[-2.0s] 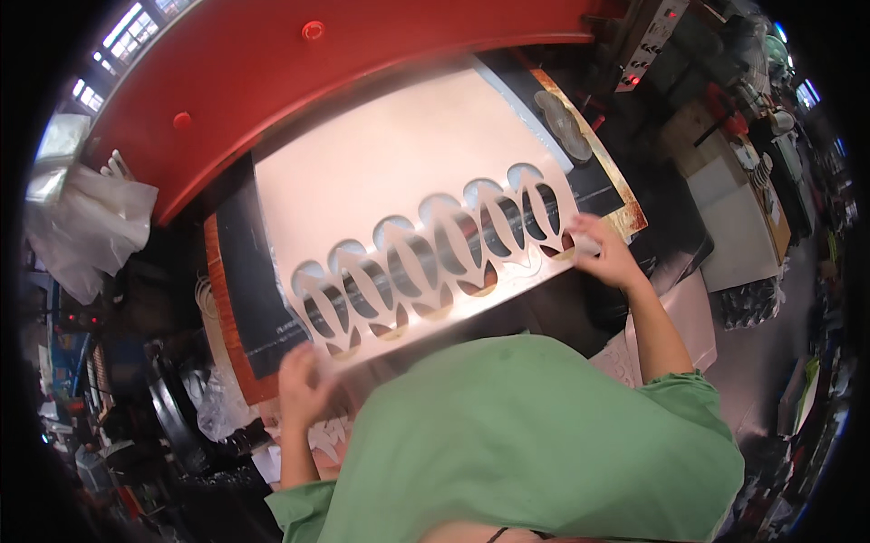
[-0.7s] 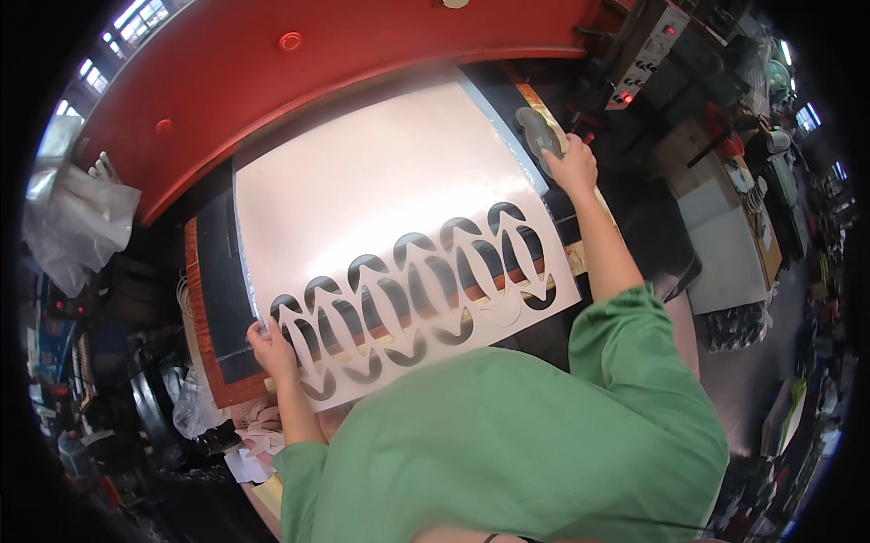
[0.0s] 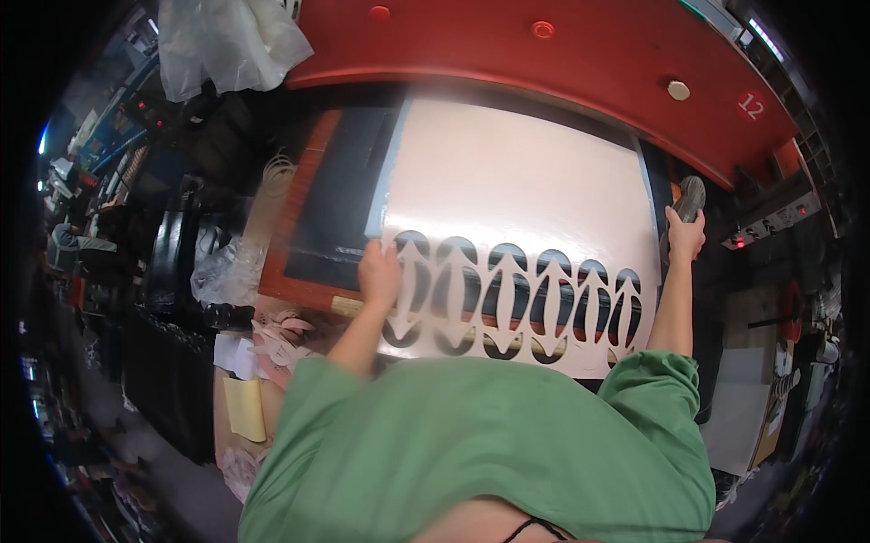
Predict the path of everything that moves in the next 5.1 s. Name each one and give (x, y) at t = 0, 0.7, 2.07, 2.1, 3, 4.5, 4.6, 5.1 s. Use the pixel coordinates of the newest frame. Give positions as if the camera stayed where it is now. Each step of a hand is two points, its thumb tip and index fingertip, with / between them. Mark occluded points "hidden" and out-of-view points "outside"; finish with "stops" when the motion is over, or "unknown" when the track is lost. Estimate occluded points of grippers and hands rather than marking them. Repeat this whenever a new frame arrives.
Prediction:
pale pink sheet with cut-outs: (514, 231) (506, 222) (497, 222) (499, 224) (520, 181) (532, 140) (527, 143) (517, 143)
grey cutting die: (687, 210) (436, 154) (421, 162) stops
wooden sliding board with black cutting mat: (333, 201) (333, 201) (338, 194) (339, 194) (355, 150) (369, 117) (369, 120) (360, 133)
left hand: (392, 244)/(385, 248) (408, 255)/(381, 223) (393, 298)/(379, 270) (393, 297)/(380, 270) (403, 235)/(398, 220) (418, 144)/(409, 140) (423, 144)/(413, 140) (420, 178)/(409, 164)
right hand: (668, 210)/(700, 210) (430, 173)/(458, 137) (504, 320)/(522, 290) (501, 329)/(517, 301) (502, 269)/(528, 241) (571, 175)/(579, 176) (575, 174)/(585, 175) (587, 186)/(599, 184)

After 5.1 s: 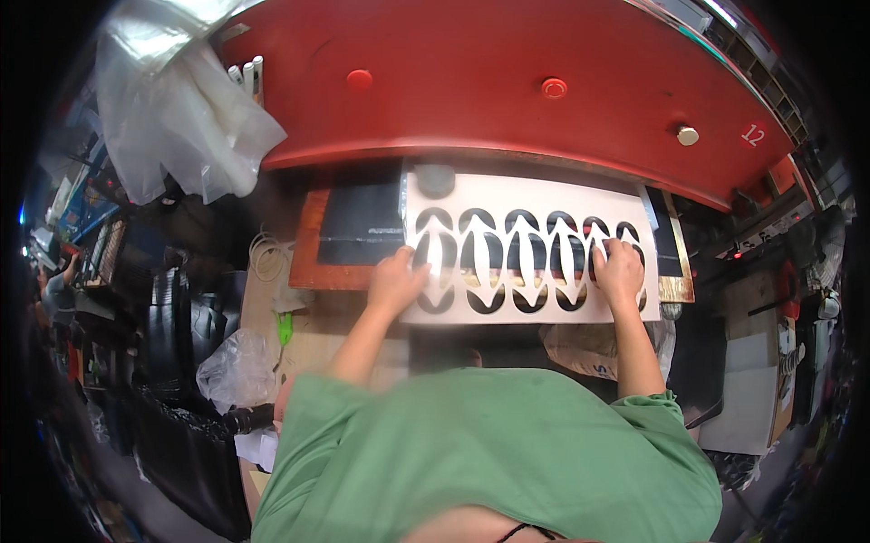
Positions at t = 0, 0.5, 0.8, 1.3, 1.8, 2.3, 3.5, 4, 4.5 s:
pale pink sheet with cut-outs: (527, 224) (528, 284) (528, 284) (528, 284) (512, 294) (528, 218) (528, 206) (519, 224) (523, 286)
grey cutting die: (435, 176) (419, 226) (427, 254) (477, 247) (479, 178) (479, 178) (479, 178) (479, 178) (474, 223)
wooden sliding board with black cutting mat: (353, 231) (345, 286) (345, 286) (345, 286) (347, 277) (358, 232) (356, 203) (356, 227) (350, 274)
left hand: (425, 268)/(410, 252) (434, 320)/(416, 291) (437, 347)/(418, 317) (436, 344)/(418, 315) (413, 363)/(394, 341) (420, 269)/(408, 272) (420, 214)/(409, 209) (414, 262)/(402, 257) (440, 315)/(428, 280)
right hand: (597, 250)/(608, 244) (404, 249)/(421, 204) (426, 253)/(437, 214) (465, 260)/(478, 224) (492, 254)/(514, 224) (660, 142)/(662, 148) (551, 226)/(562, 223) (506, 207)/(519, 195) (461, 238)/(477, 200)

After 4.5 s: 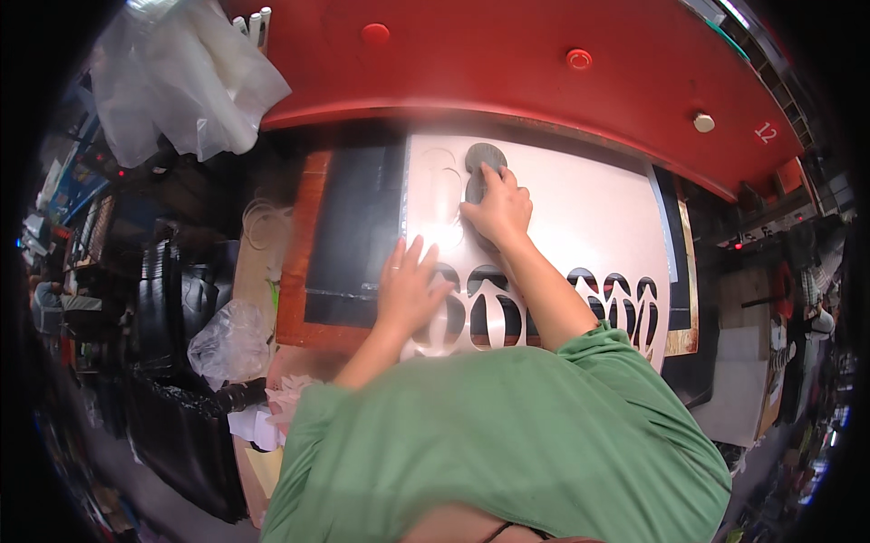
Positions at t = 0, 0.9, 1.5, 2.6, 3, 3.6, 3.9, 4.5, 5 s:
pale pink sheet with cut-outs: (541, 242) (541, 242) (546, 237) (544, 175) (541, 178) (541, 184) (539, 210) (534, 268) (534, 268)
grey cutting die: (487, 190) (534, 215) (569, 159) (569, 159) (569, 159) (569, 159) (569, 159) (550, 217) (576, 223)
wooden sliding board with black cutting mat: (351, 238) (351, 238) (356, 216) (352, 172) (359, 171) (363, 173) (358, 202) (352, 249) (352, 249)
left hand: (446, 285)/(435, 247) (448, 298)/(435, 261) (420, 292)/(404, 273) (424, 182)/(405, 187) (423, 183)/(409, 185) (418, 190)/(408, 191) (414, 231)/(398, 239) (460, 297)/(449, 261) (462, 297)/(450, 261)
right hand: (470, 206)/(488, 167) (521, 222)/(533, 189) (598, 186)/(612, 175) (683, 110)/(682, 118) (573, 189)/(580, 190) (571, 200)/(583, 190) (550, 168)/(568, 156) (531, 213)/(544, 185) (563, 226)/(577, 195)

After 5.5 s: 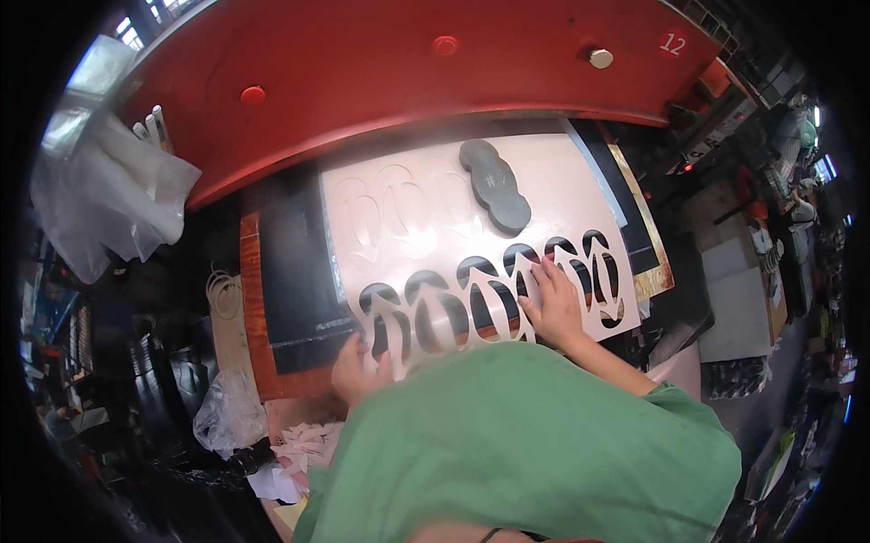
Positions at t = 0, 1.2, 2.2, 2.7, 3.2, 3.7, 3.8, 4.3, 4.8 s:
pale pink sheet with cut-outs: (473, 244) (459, 159) (463, 212) (466, 260) stops
grey cutting die: (495, 186) (495, 186) (495, 186) (499, 203) (499, 206) (511, 198) (511, 196) (543, 185) (538, 188)
wooden sliding board with black cutting mat: (295, 274) (282, 210) (294, 245) (297, 290) stops
left hand: (385, 355)/(354, 333) (348, 201)/(334, 197) (354, 279)/(338, 271) (424, 319)/(401, 283) (422, 314)/(401, 279) (421, 311)/(400, 277) (421, 310)/(399, 276) (422, 304)/(399, 271) (409, 303)/(389, 269)
right hand: (523, 297)/(536, 262) (508, 179)/(519, 164) (559, 197)/(567, 195) (484, 220)/(499, 184) (488, 221)/(496, 181) (498, 199)/(505, 165) (501, 202)/(506, 164) (534, 186)/(543, 158) (528, 197)/(545, 166)

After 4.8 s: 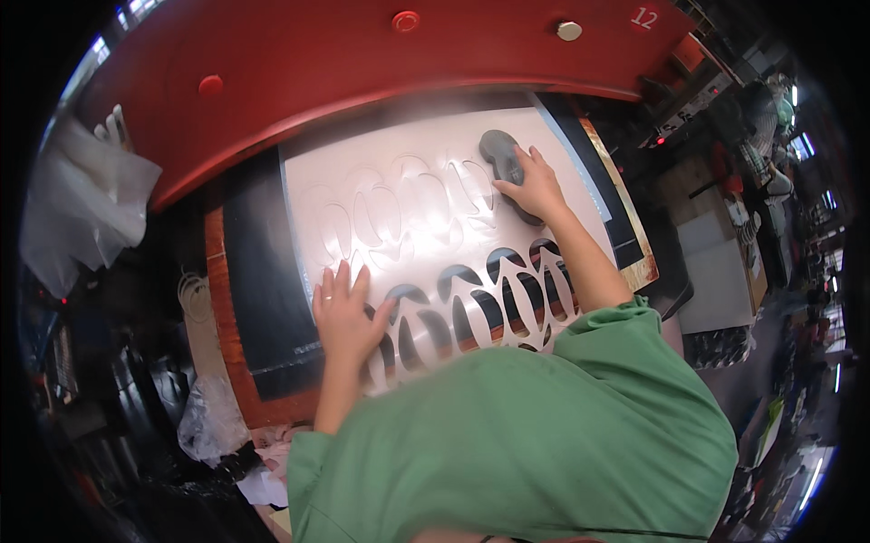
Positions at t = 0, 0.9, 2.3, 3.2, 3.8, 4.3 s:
pale pink sheet with cut-outs: (435, 244) (423, 169) (449, 200) (485, 260) stops
grey cutting die: (513, 174) (505, 115) (505, 115) (544, 206) (565, 203) (566, 209)
wooden sliding board with black cutting mat: (256, 285) (243, 230) (271, 255) (289, 328) stops
left hand: (383, 302)/(360, 268) (309, 240)/(287, 234) (322, 286)/(296, 272) (496, 316)/(488, 268) (500, 310)/(489, 261) (497, 307)/(487, 260)
right hand: (501, 183)/(518, 150) (516, 105)/(517, 106) (533, 217)/(539, 198) (524, 207)/(533, 178) (551, 225)/(563, 189) (552, 218)/(567, 183)

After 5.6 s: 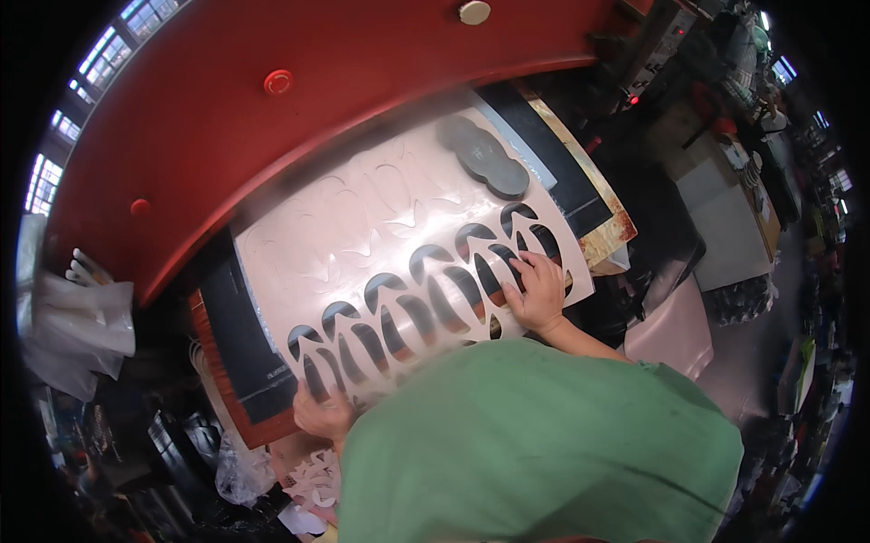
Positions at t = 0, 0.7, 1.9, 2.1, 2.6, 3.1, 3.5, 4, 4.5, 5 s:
pale pink sheet with cut-outs: (405, 251) (368, 186) (384, 213) (393, 238) (407, 269) (413, 269) (421, 276) (420, 263) stops
grey cutting die: (483, 156) (483, 156) (483, 156) (460, 136) (519, 158) (574, 178) stops
wooden sliding board with black cutting mat: (241, 339) (220, 288) (223, 311) (236, 329) (248, 360) (250, 369) stops
left hand: (332, 385)/(299, 381) (278, 264)/(252, 261) (290, 324)/(271, 320) (309, 365)/(291, 358) (338, 416)/(321, 410) (334, 414)/(318, 408) (333, 411)/(315, 406) (354, 317)/(333, 301) (505, 193)/(491, 173) (507, 195)/(495, 171)
right hand: (506, 285)/(516, 259) (464, 39)/(473, 47) (489, 173)/(497, 172) (470, 158)/(485, 125) (509, 158)/(516, 145) (568, 178)/(583, 166) (567, 223)/(562, 230) (511, 170)/(495, 179) (513, 158)/(484, 172) (510, 147)/(476, 174)

